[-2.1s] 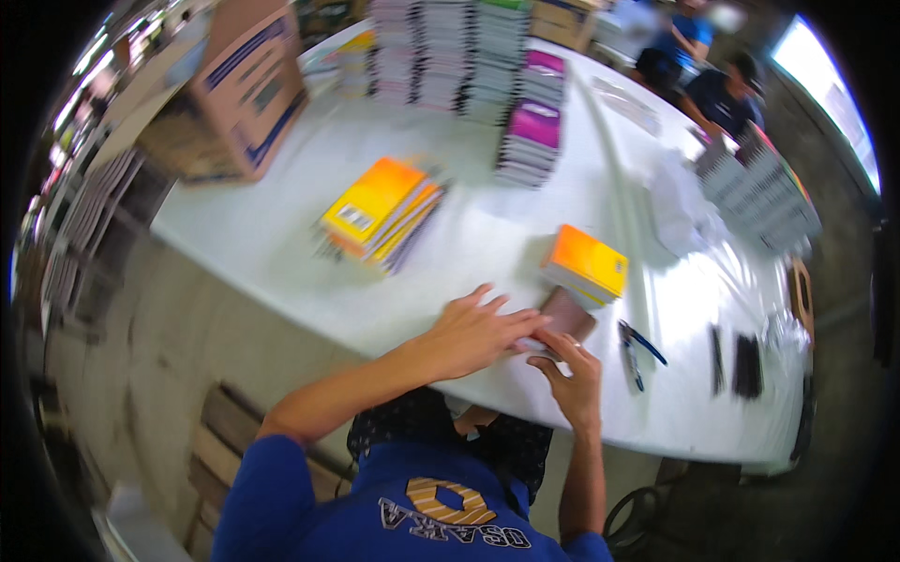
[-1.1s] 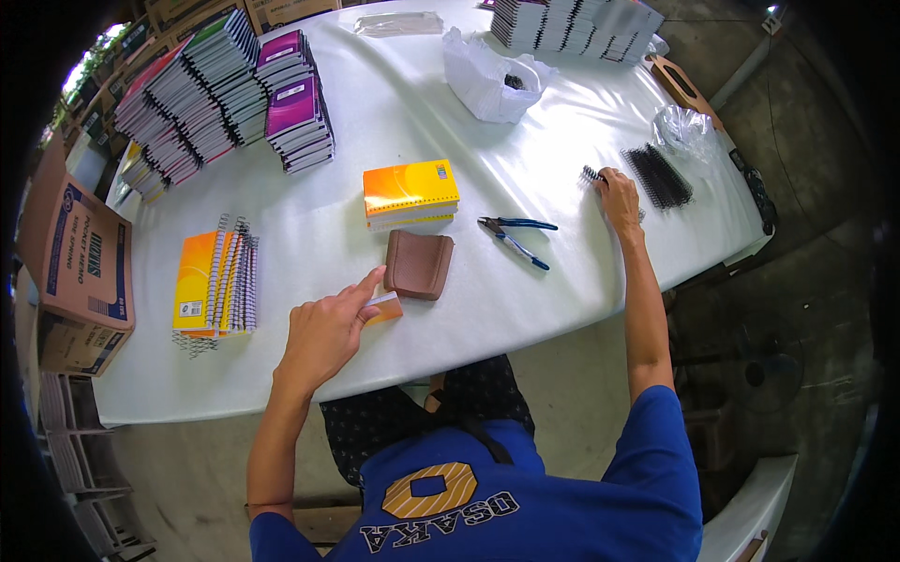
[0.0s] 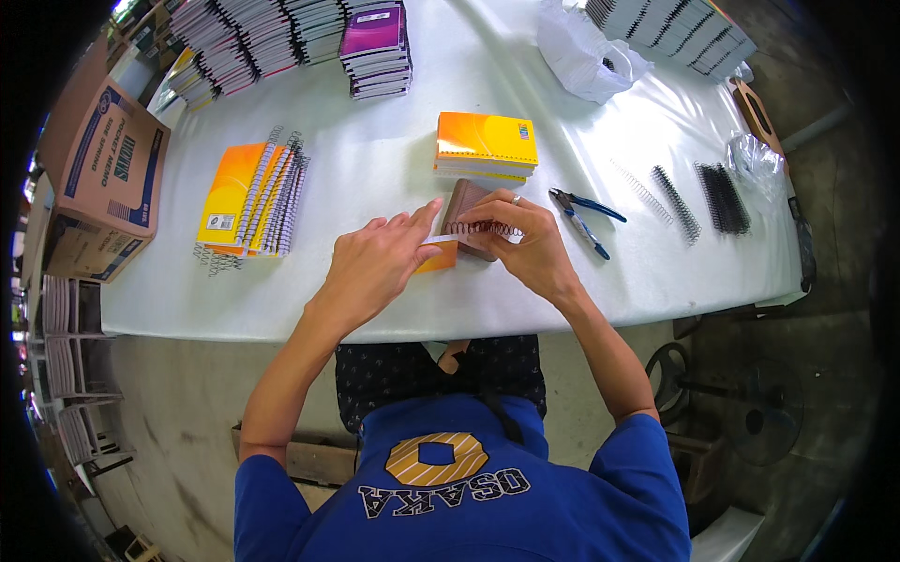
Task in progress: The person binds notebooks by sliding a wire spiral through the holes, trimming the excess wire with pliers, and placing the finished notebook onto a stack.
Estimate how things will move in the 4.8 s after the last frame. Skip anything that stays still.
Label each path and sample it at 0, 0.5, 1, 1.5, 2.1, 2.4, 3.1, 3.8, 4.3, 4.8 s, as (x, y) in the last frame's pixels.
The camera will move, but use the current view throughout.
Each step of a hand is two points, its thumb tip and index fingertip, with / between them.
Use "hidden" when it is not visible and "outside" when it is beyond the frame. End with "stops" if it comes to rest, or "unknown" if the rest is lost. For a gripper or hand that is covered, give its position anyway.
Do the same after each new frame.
brown leather pad: (471, 211) (471, 211) (471, 211) (459, 246) (450, 230) (432, 221) (411, 220) (471, 213) stops
blue-handled pliers: (582, 216) (582, 216) (582, 216) (582, 216) (582, 216) (582, 216) (582, 216) (582, 216) (532, 273) (457, 278)
yellow-orange notebook: (425, 256) (423, 254) (400, 262) (404, 269) (405, 258) (392, 260) (399, 257) (357, 219) (399, 220) (406, 208)
black wire spiral: (492, 230) (487, 247) (489, 266) (494, 262) (468, 246) (440, 250) (419, 243) (366, 208) (407, 208) (415, 202)
left hand: (429, 252)/(438, 199) (427, 250)/(436, 196) (441, 272)/(459, 231) (418, 278)/(415, 196) (413, 263)/(416, 184) (397, 261)/(395, 179) (397, 257)/(331, 179) (354, 233)/(340, 197) (404, 235)/(385, 192) (411, 233)/(398, 189)
right hand: (472, 239)/(466, 221) (486, 248)/(477, 235) (483, 246)/(484, 242) (492, 264)/(468, 246) (509, 237)/(459, 230) (466, 231)/(441, 218) (473, 209)/(424, 216) (517, 243)/(524, 193) (557, 228)/(552, 210) (464, 292)/(475, 252)

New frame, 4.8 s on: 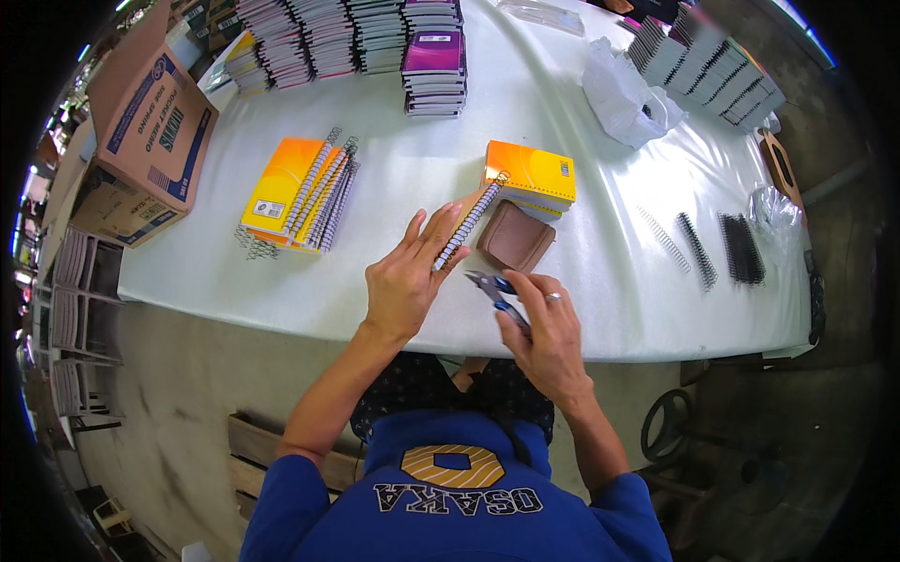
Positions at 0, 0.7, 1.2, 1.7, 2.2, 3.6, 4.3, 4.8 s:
blue-handled pliers: (501, 296) (595, 254) (615, 265) stops
yellow-orange notebook: (461, 225) (432, 202) (258, 153) (277, 189) stops
yellow-orange notebook: hidden hidden hidden hidden hidden (447, 247) (456, 265) (457, 270)
stack of unbound yellow notebooks: (530, 177) (530, 177) (530, 177) (530, 177) (511, 159) (517, 168) stops
black wire spiral: (470, 221) (439, 191) (219, 152) (251, 191) stops
black wire spiral: (667, 242) (667, 242) (667, 242) (667, 242) (667, 242) (667, 242) (667, 242) (591, 247)
left hand: (459, 249)/(455, 205) (434, 226)/(416, 174) (203, 113)/(255, 87) (369, 167)/(363, 121) (479, 178)/(478, 169) (468, 260)/(465, 209) (498, 274)/(515, 221) (508, 283)/(518, 234)
right hand: (501, 312)/(517, 275) (590, 266)/(593, 255) (293, 191)/(275, 136) (588, 194)/(606, 206) (536, 140)/(546, 152) (489, 251)/(482, 237) (515, 270)/(522, 244) (570, 249)/(572, 231)

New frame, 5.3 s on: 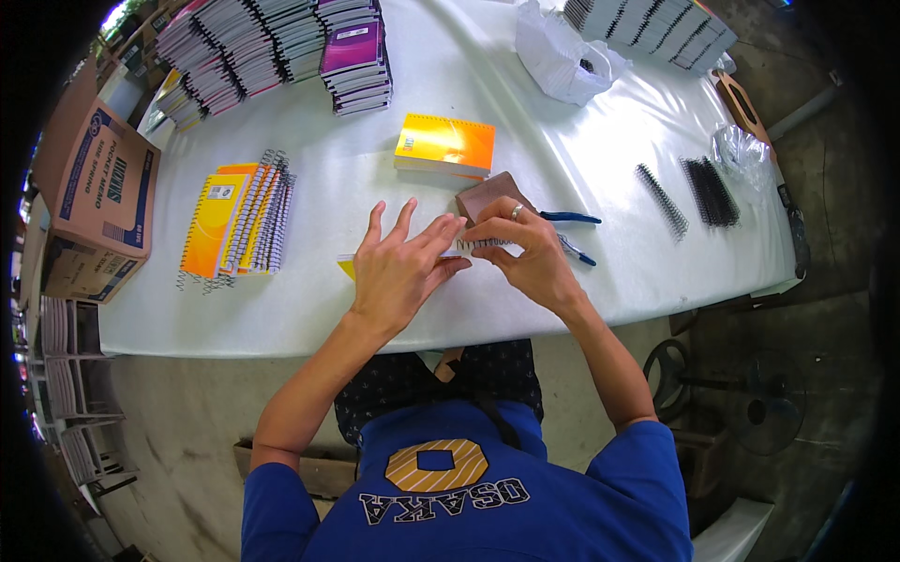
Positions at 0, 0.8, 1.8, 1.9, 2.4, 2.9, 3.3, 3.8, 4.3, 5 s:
brown leather pad: (492, 201) (492, 201) (492, 208) (492, 216) (457, 245) (433, 241) (429, 231) (415, 242) (415, 233) (585, 163)
blue-handled pliers: (568, 233) (568, 233) (568, 233) (568, 233) (568, 233) (568, 233) (568, 233) (568, 233) (568, 233) (527, 272)
yellow-orange notebook: (398, 261) (400, 260) (382, 280) (395, 280) (397, 276) (396, 269) (406, 271) (413, 270) (417, 268) (395, 221)
black wire spiral: (492, 244) (485, 257) (486, 282) (491, 289) (488, 276) (467, 261) (456, 257) (429, 267) (410, 263) (381, 220)
left hand: (459, 267)/(459, 217) (463, 270)/(461, 215) (418, 296)/(419, 240) (416, 292)/(415, 227) (417, 284)/(407, 200) (400, 275)/(393, 195) (397, 270)/(374, 184) (405, 269)/(339, 191) (401, 268)/(358, 198) (396, 241)/(380, 192)
right hand: (477, 252)/(469, 238) (478, 261)/(472, 245) (485, 239)/(491, 196) (492, 246)/(469, 215) (486, 260)/(448, 244) (465, 251)/(431, 235) (458, 234)/(425, 226) (459, 241)/(422, 230) (445, 248)/(425, 229) (543, 240)/(532, 211)

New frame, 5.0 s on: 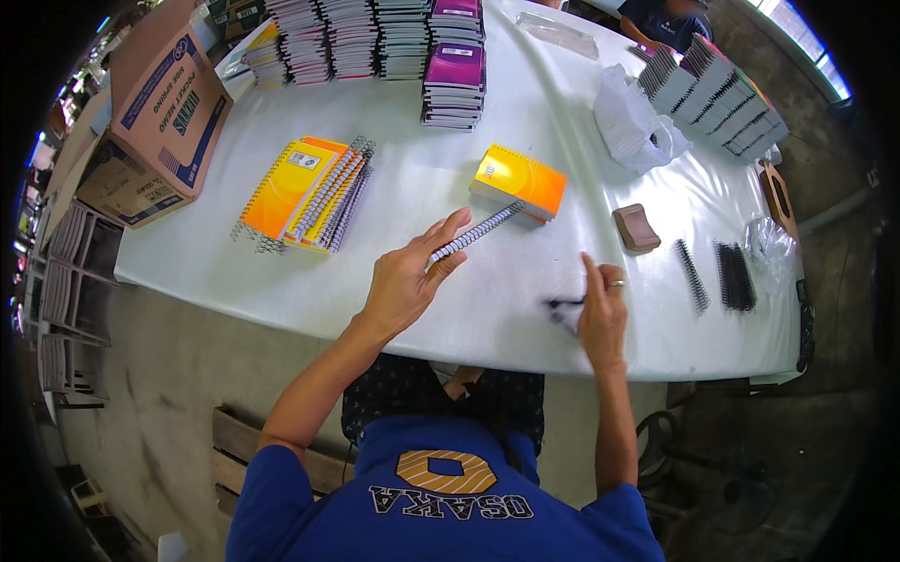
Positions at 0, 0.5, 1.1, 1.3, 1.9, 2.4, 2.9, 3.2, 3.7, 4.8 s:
blue-handled pliers: (565, 312) (527, 349) (480, 392) (464, 405) (520, 285) (534, 318) (484, 278) (483, 284) (603, 271) (603, 271)
yellow-orange notebook: (468, 236) (456, 231) (471, 220) (476, 218) (477, 222) (477, 224) (472, 221) (457, 219) (297, 177) (291, 177)
yellow-orange notebook: (520, 178) (520, 178) (520, 178) (520, 178) (520, 178) (520, 178) (520, 178) (520, 178) (517, 174) (456, 260)
black wire spiral: (475, 232) (468, 234) (481, 229) (489, 225) (486, 228) (486, 228) (480, 220) (471, 222) (311, 182) (319, 183)
left hand: (465, 254)/(460, 206) (458, 259)/(456, 219) (477, 256)/(476, 216) (482, 250)/(482, 211) (476, 259)/(474, 212) (471, 259)/(473, 211) (455, 252)/(466, 201) (431, 244)/(447, 192) (316, 231)/(307, 158) (504, 270)/(523, 224)
right hand: (585, 287)/(583, 258) (494, 364)/(481, 348) (469, 396)/(454, 385) (483, 407)/(481, 396) (516, 305)/(512, 271) (534, 324)/(542, 292) (479, 290)/(494, 265) (496, 290)/(492, 294) (566, 189)/(574, 198) (631, 237)/(636, 221)

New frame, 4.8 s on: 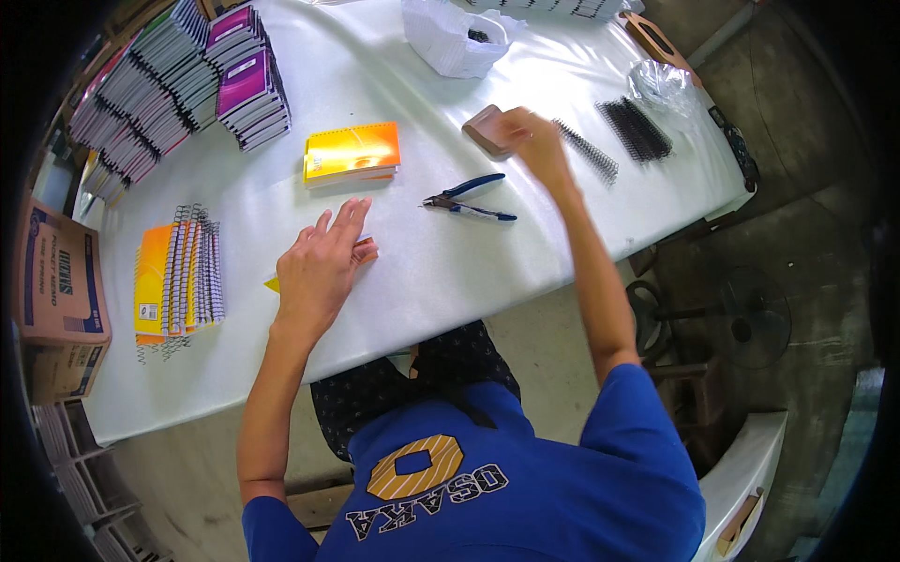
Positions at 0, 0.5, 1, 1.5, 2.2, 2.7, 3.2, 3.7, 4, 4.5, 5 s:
brown leather pad: (488, 131) (488, 131) (488, 131) (488, 131) (486, 125) (384, 221) (381, 211) (343, 235) (341, 226) (381, 173) (509, 137)
yellow-orange notebook: (321, 267) (322, 271) (322, 263) (322, 264) (338, 287) (342, 262) (343, 262) (342, 264) (345, 262) (350, 262) (341, 247)
black wire spiral: hidden (565, 133) (417, 221) (403, 226) (426, 287) (428, 247) (398, 234) (373, 249) (359, 249) (355, 252) (344, 227)
left hand: (372, 249)/(365, 197) (372, 249)/(359, 197) (382, 252)/(371, 205) (380, 252)/(376, 200) (370, 278)/(364, 218) (351, 267)/(338, 223) (336, 268)/(319, 210) (337, 269)/(269, 202) (336, 267)/(268, 204) (323, 268)/(294, 212) (330, 261)/(325, 221)
right hand: (495, 146)/(493, 128) (558, 110)/(551, 97) (393, 233)/(381, 220) (402, 233)/(394, 218) (482, 151)/(493, 134) (412, 213)/(393, 213) (397, 219)/(378, 221) (391, 198)/(365, 214) (365, 218)/(355, 226) (427, 177)/(407, 169) (461, 219)/(454, 185)

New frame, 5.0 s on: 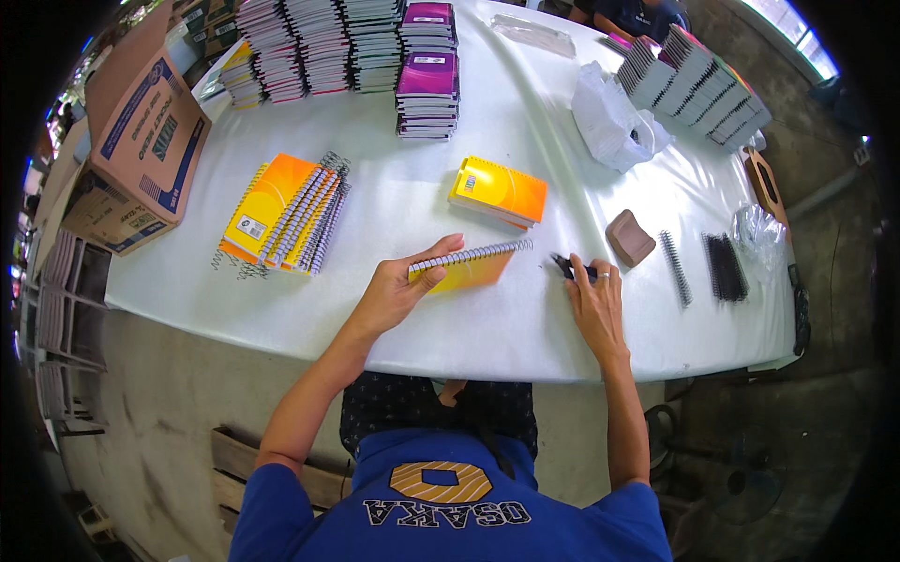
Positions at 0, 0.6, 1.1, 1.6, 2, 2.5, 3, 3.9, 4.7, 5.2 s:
blue-handled pliers: (574, 270) (459, 294) (467, 310) (569, 273) stops
yellow-orange notebook: (461, 270) (445, 236) (432, 221) (307, 143) (285, 206) stops
yellow-orange notebook: (501, 188) (501, 188) (501, 188) (501, 188) (501, 188) (519, 183) (434, 276) (430, 277) (437, 270) (437, 270)
black wire spiral: (471, 254) (452, 236) (453, 230) (264, 119) (250, 210) stops
black wire spiral: hidden hidden hidden hidden hidden hidden hidden (673, 238) (522, 270) (515, 271)
left hand: (451, 278)/(455, 240) (419, 263)/(444, 208) (415, 255)/(432, 201) (204, 174)/(253, 107) (248, 198)/(250, 167) (408, 205)/(401, 137) (482, 283)/(486, 218) (474, 275)/(476, 226) (494, 282)/(491, 239) (484, 283)/(500, 240)
right hand: (562, 290)/(569, 260) (462, 315)/(462, 278) (481, 297)/(458, 292) (377, 225)/(396, 145) (365, 205)/(345, 194) (540, 195)/(555, 205) (479, 288)/(482, 273) (672, 238)/(678, 236) (514, 274)/(508, 264) (507, 275)/(511, 263)

